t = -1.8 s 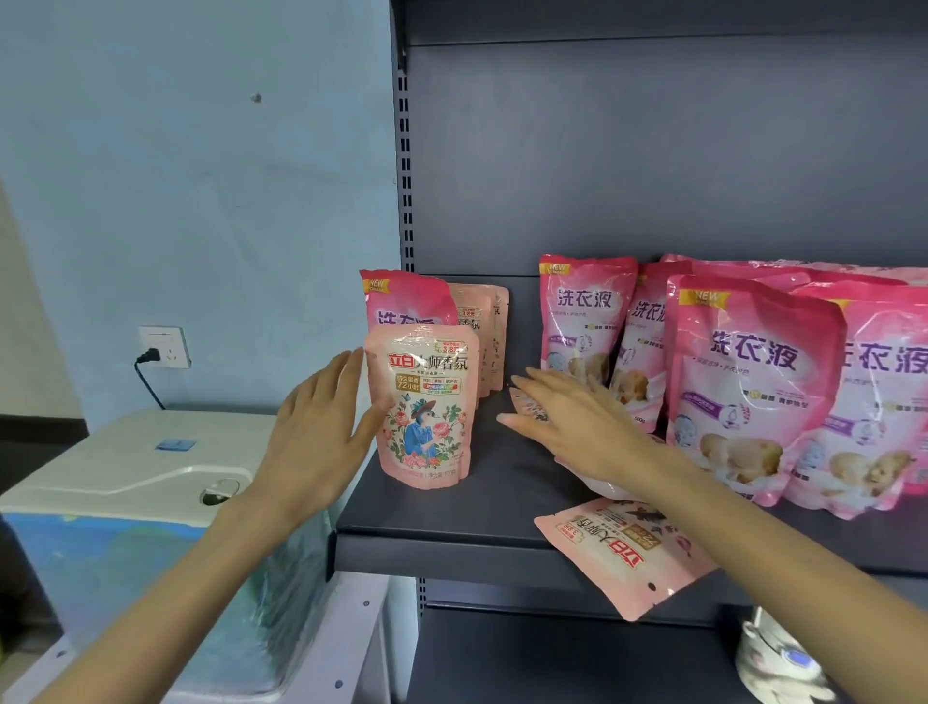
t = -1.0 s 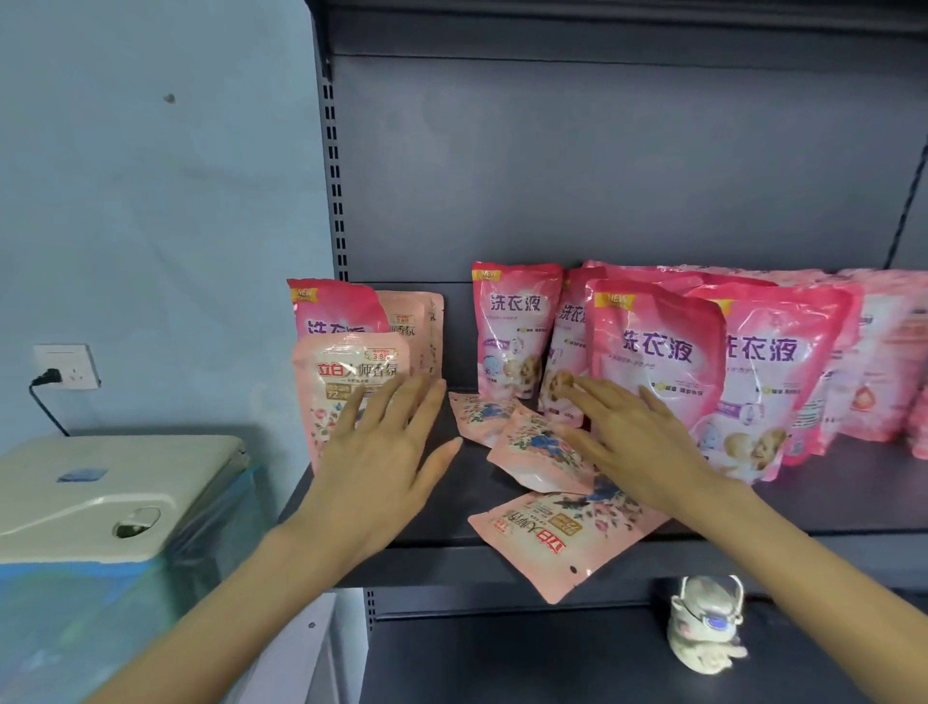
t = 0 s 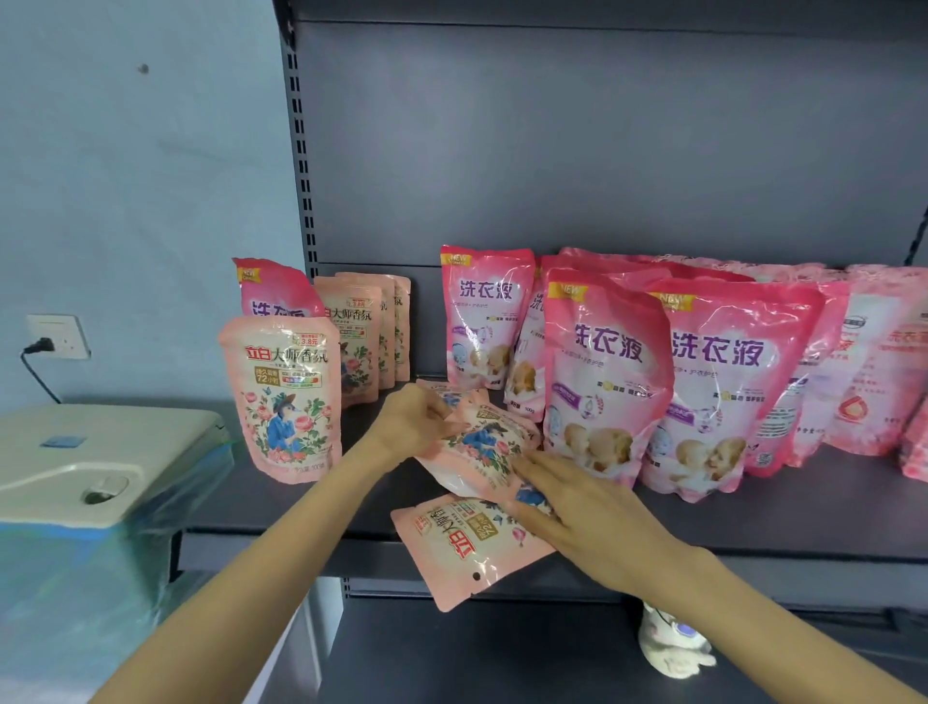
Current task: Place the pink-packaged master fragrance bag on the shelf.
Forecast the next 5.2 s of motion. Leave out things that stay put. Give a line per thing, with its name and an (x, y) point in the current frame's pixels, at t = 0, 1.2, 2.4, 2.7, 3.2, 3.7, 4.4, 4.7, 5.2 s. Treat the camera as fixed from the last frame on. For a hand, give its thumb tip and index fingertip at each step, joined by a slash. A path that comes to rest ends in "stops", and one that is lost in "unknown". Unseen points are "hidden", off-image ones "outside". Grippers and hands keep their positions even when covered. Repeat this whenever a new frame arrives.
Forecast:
small peach floral fragrance pouch: (478, 450) (464, 394) (373, 343) (375, 347) (369, 351) (371, 353) (369, 361) stops
small peach floral fragrance pouch: (454, 398) hidden (454, 413) (454, 416) (443, 414) (448, 399) (455, 355) (452, 353) (460, 359)
left hand: (464, 422)/(451, 421) (455, 338)/(450, 280) (380, 295)/(372, 287) (379, 300)/(374, 290) (370, 306)/(362, 291) (388, 307)/(378, 293) (430, 302)/(443, 277) (428, 289)/(428, 291) (438, 295)/(439, 297)
right hand: (510, 506)/(501, 445) (484, 381)/(498, 382) (471, 395)/(477, 389) (461, 397)/(488, 382) (447, 406)/(476, 394) (454, 396)/(456, 372) (469, 370)/(470, 347) (468, 366)/(469, 343) (479, 365)/(479, 362)

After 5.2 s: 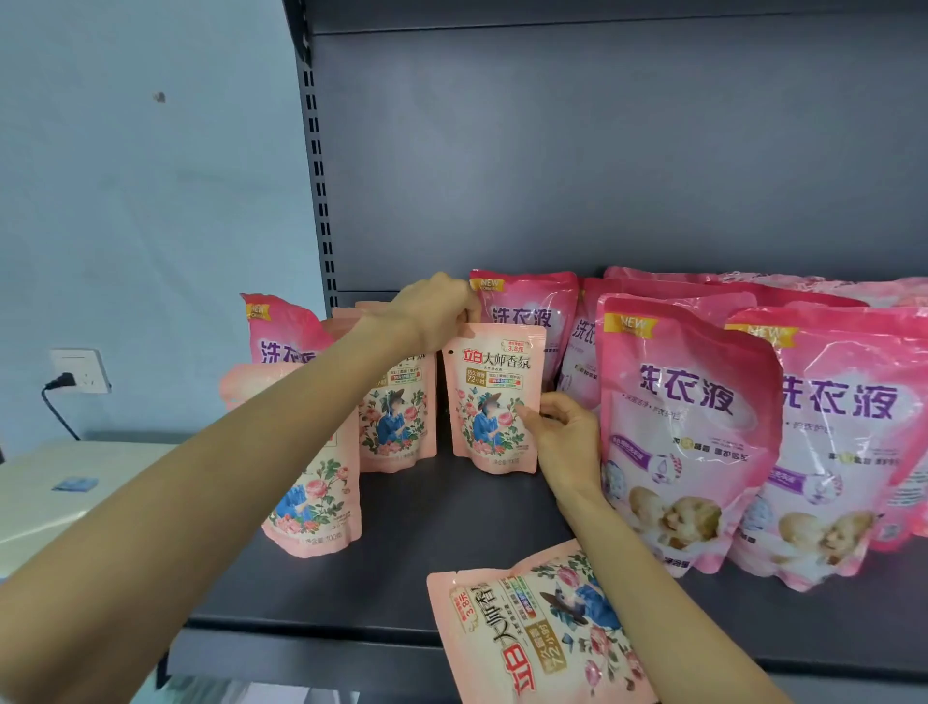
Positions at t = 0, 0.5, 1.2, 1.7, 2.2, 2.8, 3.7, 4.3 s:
small peach floral fragrance pouch: (494, 398) (498, 397) (497, 396) (495, 396) (497, 400) (528, 396) stops
small peach floral fragrance pouch: (539, 630) (539, 630) (539, 630) (545, 637) (539, 547) (468, 432) (466, 428) (462, 425)
left hand: (469, 328)/(471, 329) (465, 330)/(477, 327) (456, 560)/(514, 511) (457, 676)/(492, 594) (437, 506)/(469, 503) (425, 349)/(443, 346) (411, 365)/(424, 320) (358, 454)/(336, 413)
right hand: (518, 406)/(518, 404) (519, 406)/(526, 386) (509, 401)/(557, 350) (510, 405)/(554, 351) (510, 378)/(541, 337) (497, 405)/(492, 394) (502, 397)/(510, 372) (532, 486)/(561, 382)

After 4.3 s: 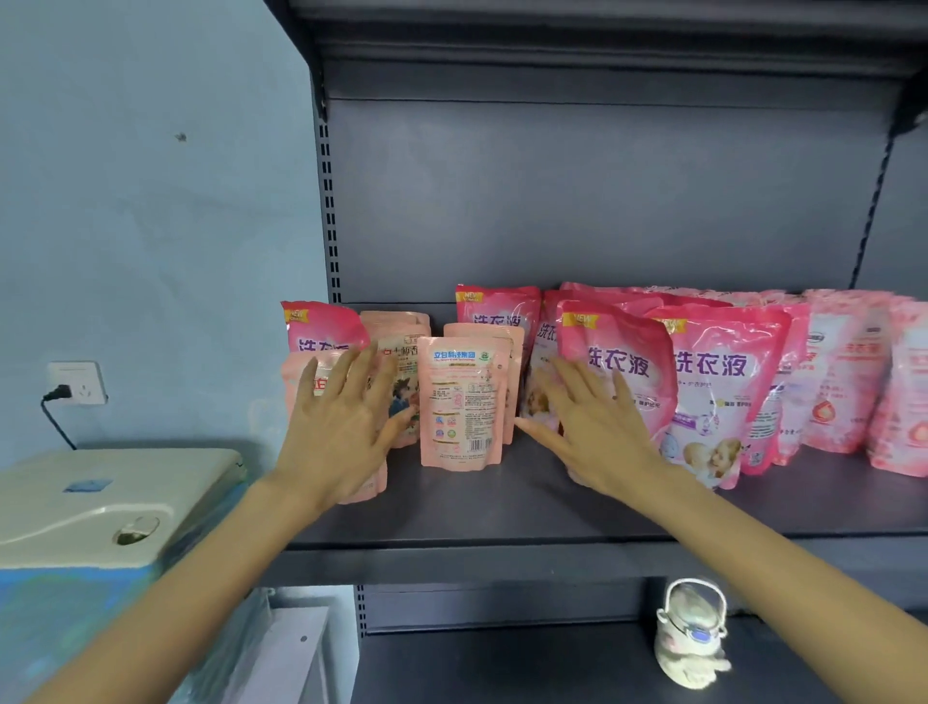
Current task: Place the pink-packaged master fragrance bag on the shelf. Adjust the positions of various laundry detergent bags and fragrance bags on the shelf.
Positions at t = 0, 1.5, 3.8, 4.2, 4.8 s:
pale pink perfumed detergent pouch: hidden hidden (862, 329) (881, 333) (910, 335)
pale pink perfumed detergent pouch: hidden hidden hidden (763, 294) (784, 294)
left hand: (399, 410)/(371, 388) (758, 300)/(678, 250) unknown
right hand: (524, 415)/(536, 359) outside (837, 306)/(847, 308) (838, 300)/(860, 302) (866, 293)/(886, 296)

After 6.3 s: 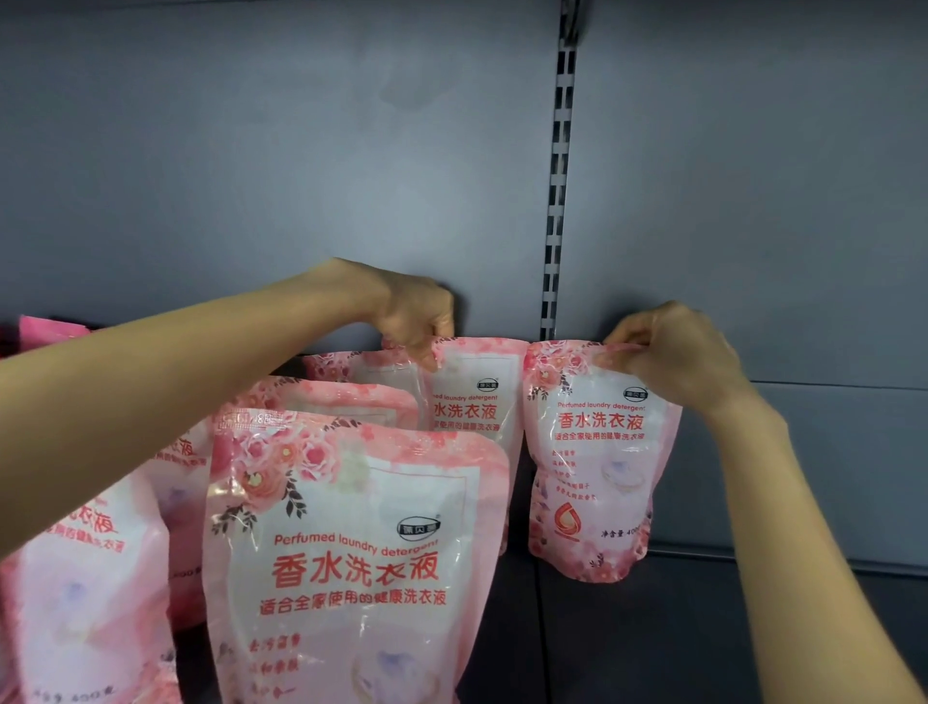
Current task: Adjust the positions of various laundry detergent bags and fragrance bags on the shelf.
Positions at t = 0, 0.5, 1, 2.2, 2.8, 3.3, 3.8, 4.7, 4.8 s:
pale pink perfumed detergent pouch: (597, 459) (597, 461) (607, 487) stops
pale pink perfumed detergent pouch: (467, 406) (473, 392) (482, 374) stops
pale pink perfumed detergent pouch: (331, 404) (331, 404) (331, 404) (437, 397) (598, 509) (608, 507) (586, 499) (594, 500) (595, 500)
pale pink perfumed detergent pouch: (362, 370) (362, 370) (363, 371) (352, 380) (391, 382) (442, 388) (433, 389) (443, 390) (442, 391)
right hand: (590, 351)/(599, 356) (591, 366)/(596, 362) (491, 339)/(485, 339) (435, 394)/(444, 401) (640, 409)/(643, 406) (586, 387)/(590, 380) (561, 368)/(567, 365) (580, 384)/(585, 383) (581, 383)/(583, 377)

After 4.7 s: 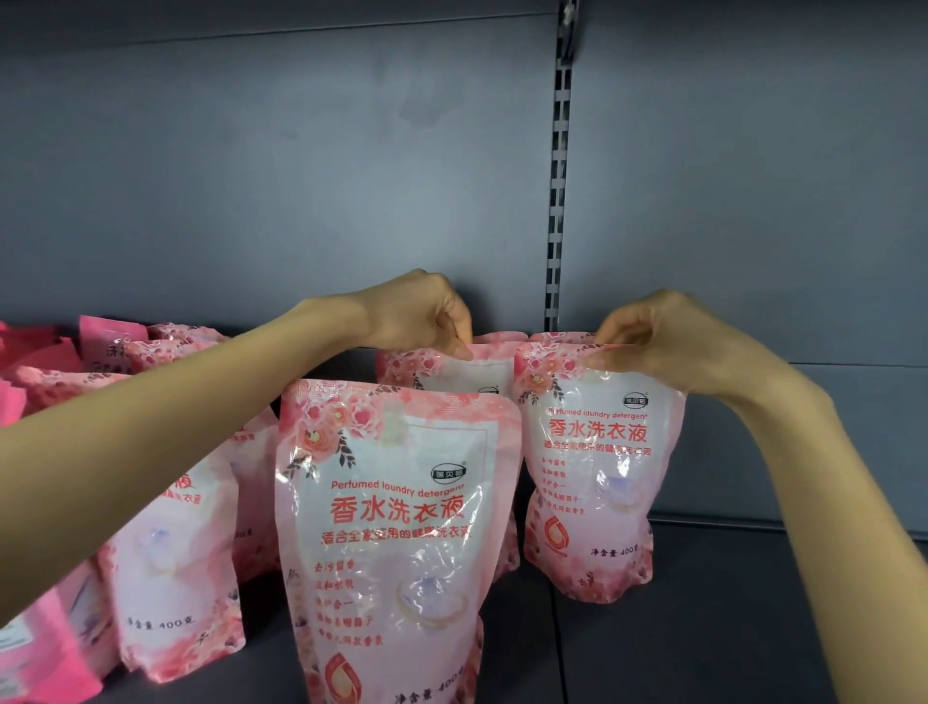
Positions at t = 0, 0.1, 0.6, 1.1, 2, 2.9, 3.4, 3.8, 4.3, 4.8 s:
pale pink perfumed detergent pouch: (396, 549) (396, 549) (396, 549) (396, 549) (410, 552) (547, 545) (614, 518) (625, 515) (620, 506) (621, 508)
pale pink perfumed detergent pouch: (168, 540) (168, 540) (168, 540) (168, 540) (180, 521) (326, 544) (424, 520) (424, 514) (432, 500) (430, 505)
left hand: (474, 358)/(473, 357) (475, 362)/(474, 364) (447, 333)/(453, 331) (322, 381)/(331, 347) (113, 423)/(174, 346) (301, 382)/(315, 402) (436, 371)/(444, 387) (420, 403)/(420, 387) (423, 381)/(423, 365) (422, 384)/(424, 374)
right hand: (580, 363)/(585, 362) (581, 362)/(583, 357) (554, 335)/(548, 325) (532, 355)/(525, 297) (380, 409)/(406, 390) (525, 353)/(533, 366) (611, 374)/(617, 381) (606, 398)/(627, 389) (605, 377)/(618, 375) (610, 389)/(623, 390)

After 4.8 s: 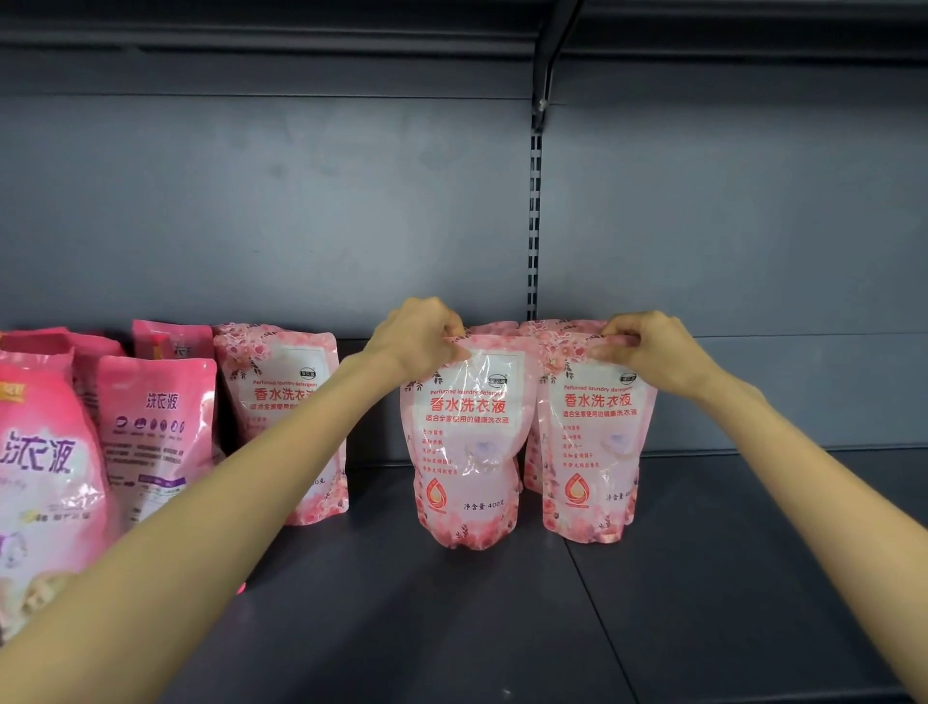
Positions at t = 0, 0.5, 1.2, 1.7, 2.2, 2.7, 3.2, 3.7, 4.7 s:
pale pink perfumed detergent pouch: (287, 424) (287, 424) (287, 424) (287, 424) (299, 426) (277, 400) (264, 436) (269, 427) (268, 370)
pale pink perfumed detergent pouch: hidden hidden hidden hidden hidden hidden (275, 370) (291, 373) (302, 410)
left hand: (463, 353)/(462, 347) (461, 349)/(454, 349) (339, 390)/(326, 338) (160, 293)/(159, 240) (259, 323)/(271, 302) (249, 331)/(234, 330) (229, 368)/(208, 369) (230, 362)/(201, 368) (245, 282)/(206, 276)
right hand: (586, 349)/(593, 349) (587, 348)/(588, 341) (497, 405)/(506, 329) (287, 333)/(302, 273) (287, 348)/(295, 347) (251, 304)/(265, 307) (260, 316)/(298, 325) (260, 339)/(272, 332) (330, 307)/(340, 309)

